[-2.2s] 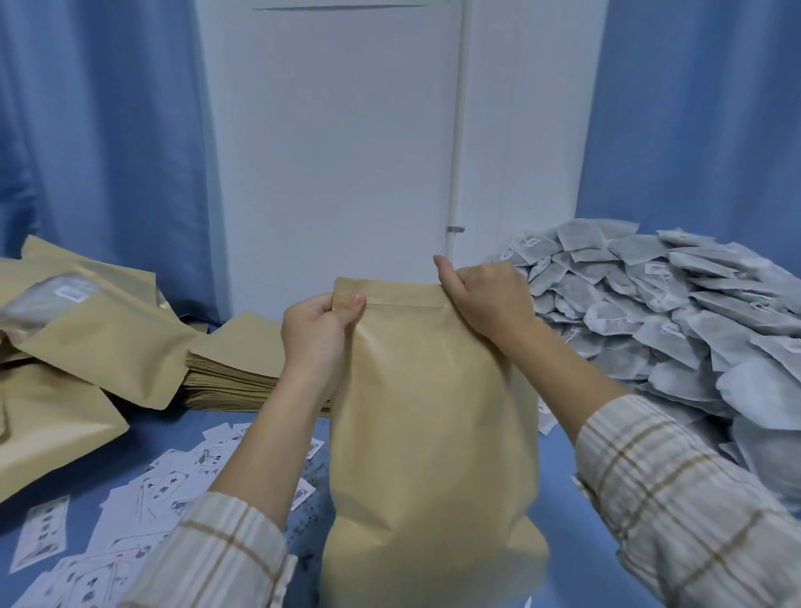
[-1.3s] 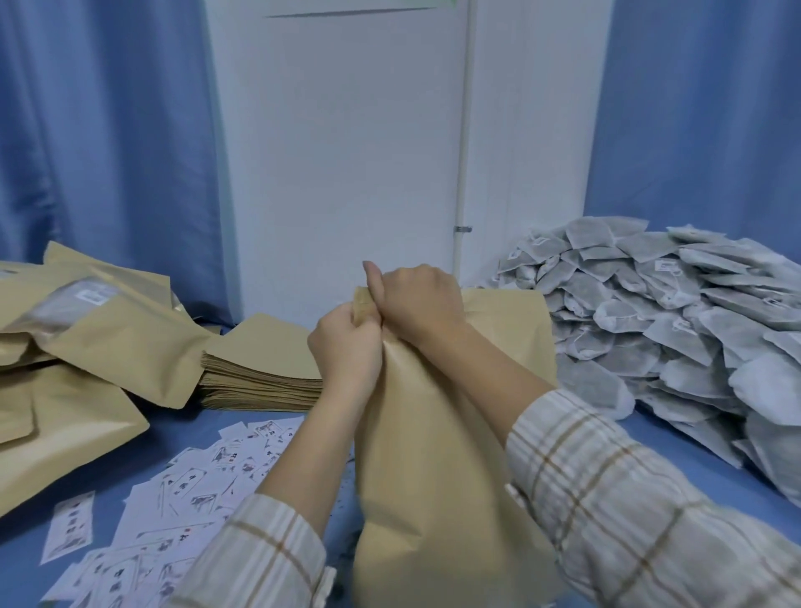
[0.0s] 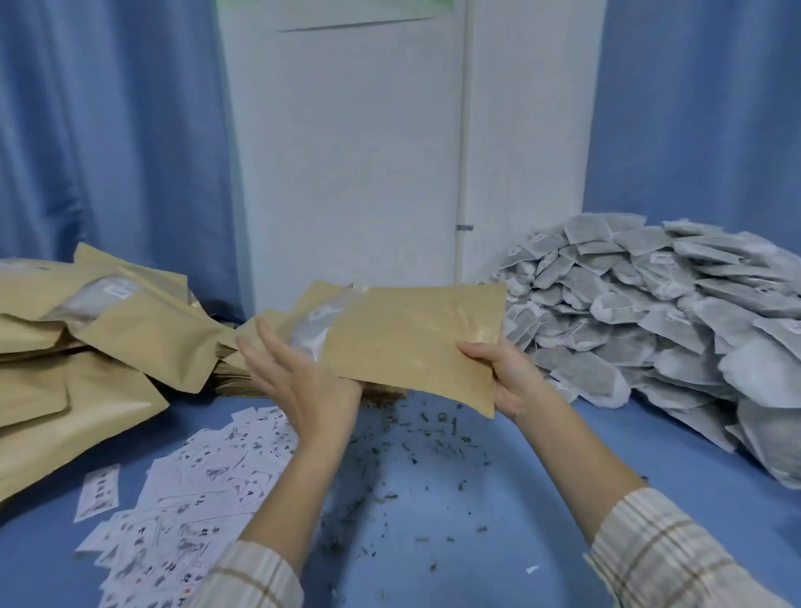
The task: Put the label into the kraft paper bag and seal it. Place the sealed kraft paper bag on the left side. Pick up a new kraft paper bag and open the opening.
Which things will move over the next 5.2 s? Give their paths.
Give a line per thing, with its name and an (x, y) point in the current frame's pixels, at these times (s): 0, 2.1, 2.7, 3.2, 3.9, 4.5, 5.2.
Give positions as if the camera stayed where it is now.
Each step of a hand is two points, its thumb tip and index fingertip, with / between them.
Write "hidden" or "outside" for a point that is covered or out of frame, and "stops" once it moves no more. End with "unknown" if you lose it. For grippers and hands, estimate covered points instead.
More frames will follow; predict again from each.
kraft paper bag with window: hidden (293, 338) (276, 256) (326, 410) (310, 478) (313, 480) (319, 456)
left hand: (350, 349)/(261, 320) (281, 359)/(302, 370) (283, 322)/(284, 312) (358, 501)/(352, 408) (400, 431)/(403, 451) (405, 451)/(397, 457) (413, 443)/(405, 459)
right hand: (453, 351)/(447, 330) (315, 369)/(317, 367) (356, 301)/(345, 302) (419, 409)/(414, 412) (393, 467)/(393, 469) (419, 461)/(420, 470) (417, 480)/(410, 493)

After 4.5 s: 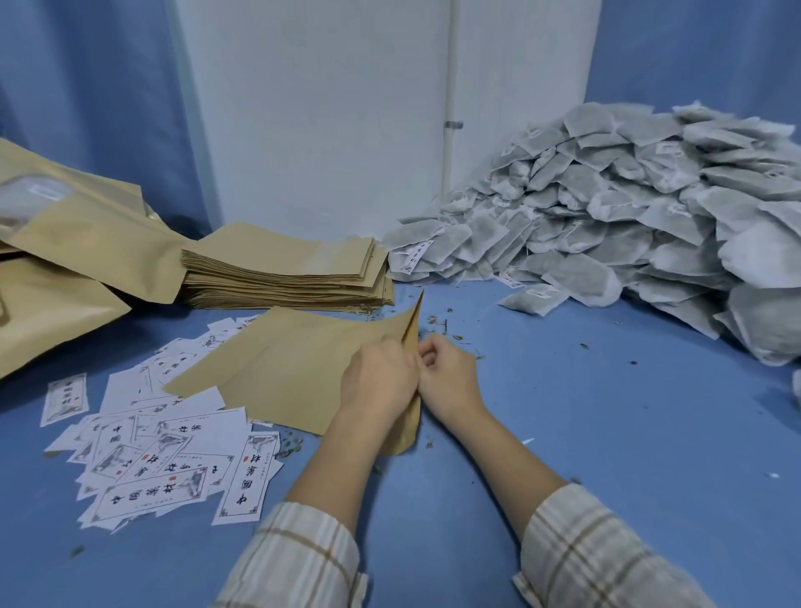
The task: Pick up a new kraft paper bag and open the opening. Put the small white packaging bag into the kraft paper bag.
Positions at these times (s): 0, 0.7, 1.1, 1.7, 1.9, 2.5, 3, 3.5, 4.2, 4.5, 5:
kraft paper bag with window: (300, 370) (305, 344) (350, 359) (360, 324) (387, 340) (389, 338) (402, 333) (405, 335) (424, 331) (447, 333) (516, 321)
small white sachet: (534, 300) (534, 300) (534, 300) (534, 300) (534, 300) (559, 273) hidden hidden hidden hidden hidden
left hand: (397, 342)/(389, 350) (407, 330)/(399, 346) (439, 303)/(431, 320) (497, 342)/(485, 290) (487, 305)/(476, 274) (487, 287)/(467, 269) (495, 291)/(478, 270) (499, 293)/(481, 271) (521, 283)/(501, 265) (541, 283)/(526, 268) (635, 288)/(621, 259)
right hand: (412, 352)/(414, 359) (410, 371)/(404, 381) (439, 333)/(425, 313) (456, 334)/(455, 309) (486, 311)/(482, 314) (583, 269)/(565, 280) (501, 318)/(508, 323) (569, 298)/(588, 285) (522, 299)/(526, 295) (530, 306)/(522, 310) (584, 300)/(568, 296)

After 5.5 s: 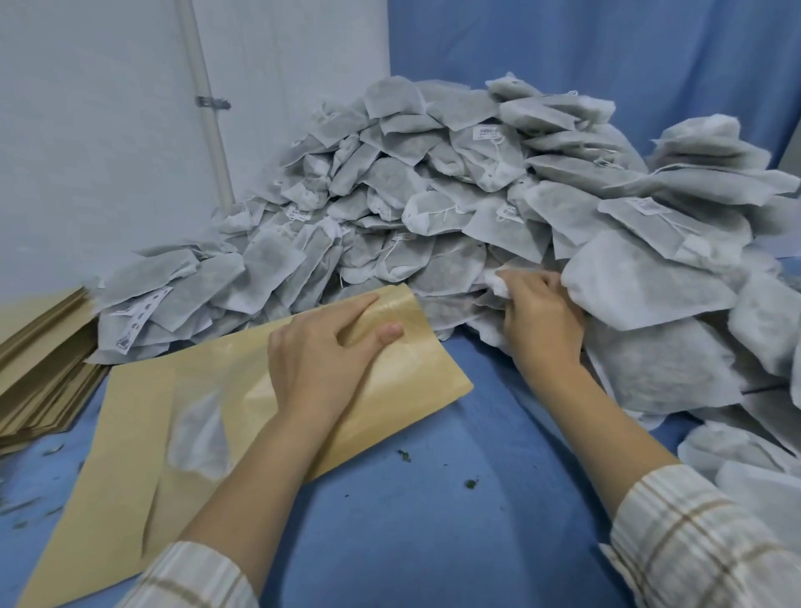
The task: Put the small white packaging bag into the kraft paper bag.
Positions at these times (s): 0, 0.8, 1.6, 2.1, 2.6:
kraft paper bag with window: (244, 426) (238, 414) (220, 417) (225, 405) (252, 416)
small white sachet: hidden hidden (462, 278) (438, 309) hidden
left hand: (399, 316)/(375, 289) (393, 301)/(369, 276) (368, 294)/(341, 270) (370, 282)/(347, 258) (409, 314)/(386, 282)
right hand: (517, 292)/(504, 268) (425, 289)/(416, 288) (469, 279)/(479, 258) (439, 310)/(431, 291) (417, 307)/(406, 316)

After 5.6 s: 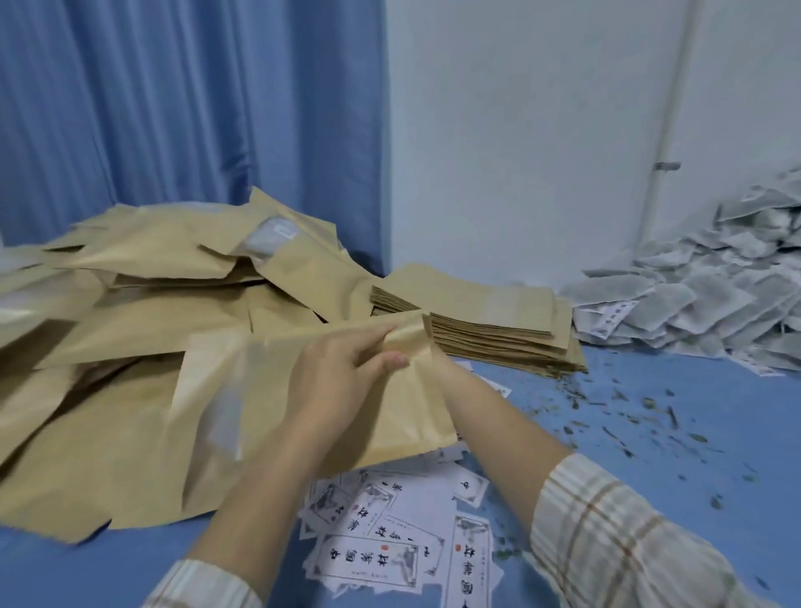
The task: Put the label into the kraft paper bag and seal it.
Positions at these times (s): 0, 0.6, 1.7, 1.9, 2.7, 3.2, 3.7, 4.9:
kraft paper bag with window: (288, 407) (275, 417) (424, 382) (569, 305) outside outside outside outside
left hand: (408, 356)/(405, 322) (412, 380)/(398, 350) (525, 315)/(518, 279) (580, 224)/(597, 205) (673, 156)/(668, 129) (663, 157)/(646, 146) (696, 160)/(672, 173) (696, 140)/(681, 157)
right hand: (395, 338)/(390, 351) (451, 426)/(462, 397) (523, 308)/(520, 305) (606, 242)/(619, 194) outside outside outside (718, 158)/(753, 163)

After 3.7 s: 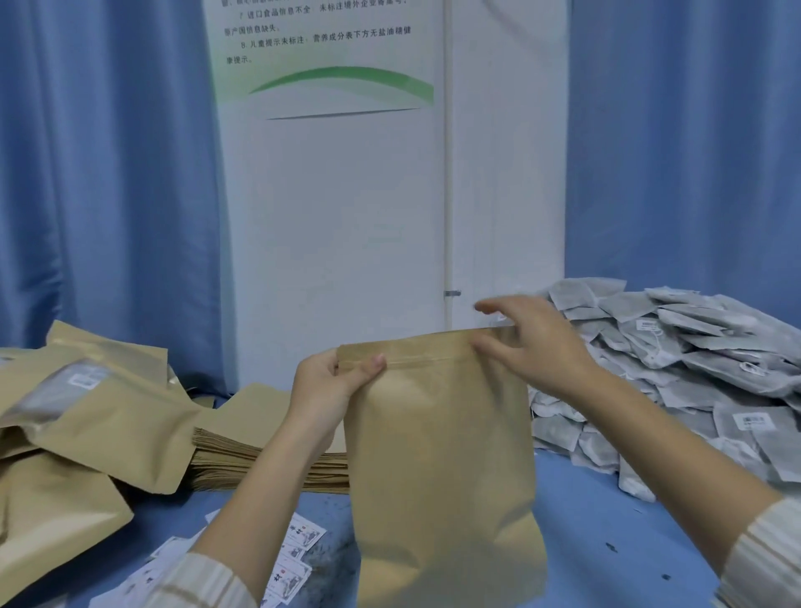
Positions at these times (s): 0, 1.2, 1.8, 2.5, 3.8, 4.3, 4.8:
kraft paper bag with window: (441, 470) (429, 465) (426, 477) (418, 484) outside (186, 523) outside
left hand: (388, 357)/(382, 360) (383, 347)/(377, 357) (369, 353)/(355, 357) (366, 352)/(352, 352) (431, 540)/(456, 524) (196, 517)/(225, 488) outside
right hand: (469, 340)/(469, 309) (400, 356)/(421, 358) (431, 359)/(467, 356) (443, 367)/(452, 358) (434, 495)/(411, 479) (333, 501)/(320, 494) outside

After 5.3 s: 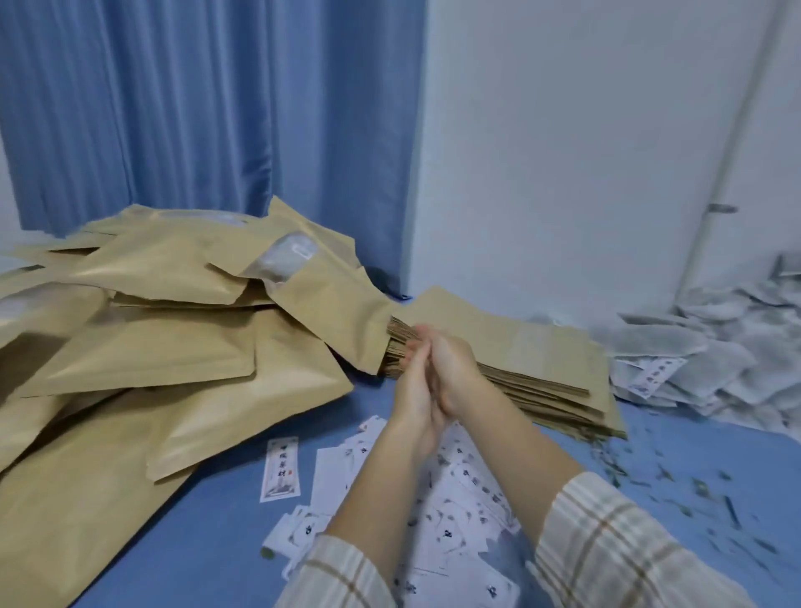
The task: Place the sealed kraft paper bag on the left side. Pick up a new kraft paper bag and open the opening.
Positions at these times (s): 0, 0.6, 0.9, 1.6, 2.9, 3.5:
kraft paper bag with window: (501, 338) (503, 344) (506, 316) (652, 533) (641, 603) (622, 583)
left hand: (424, 348)/(434, 349) (483, 358)/(479, 371) (487, 366)/(490, 347) outside/(618, 446) (711, 497)/(738, 551) (698, 537)/(695, 560)
right hand: (408, 340)/(399, 336) (530, 388)/(521, 376) (540, 402)/(533, 372) (744, 492)/(737, 502) (728, 557)/(702, 541) (741, 560)/outside

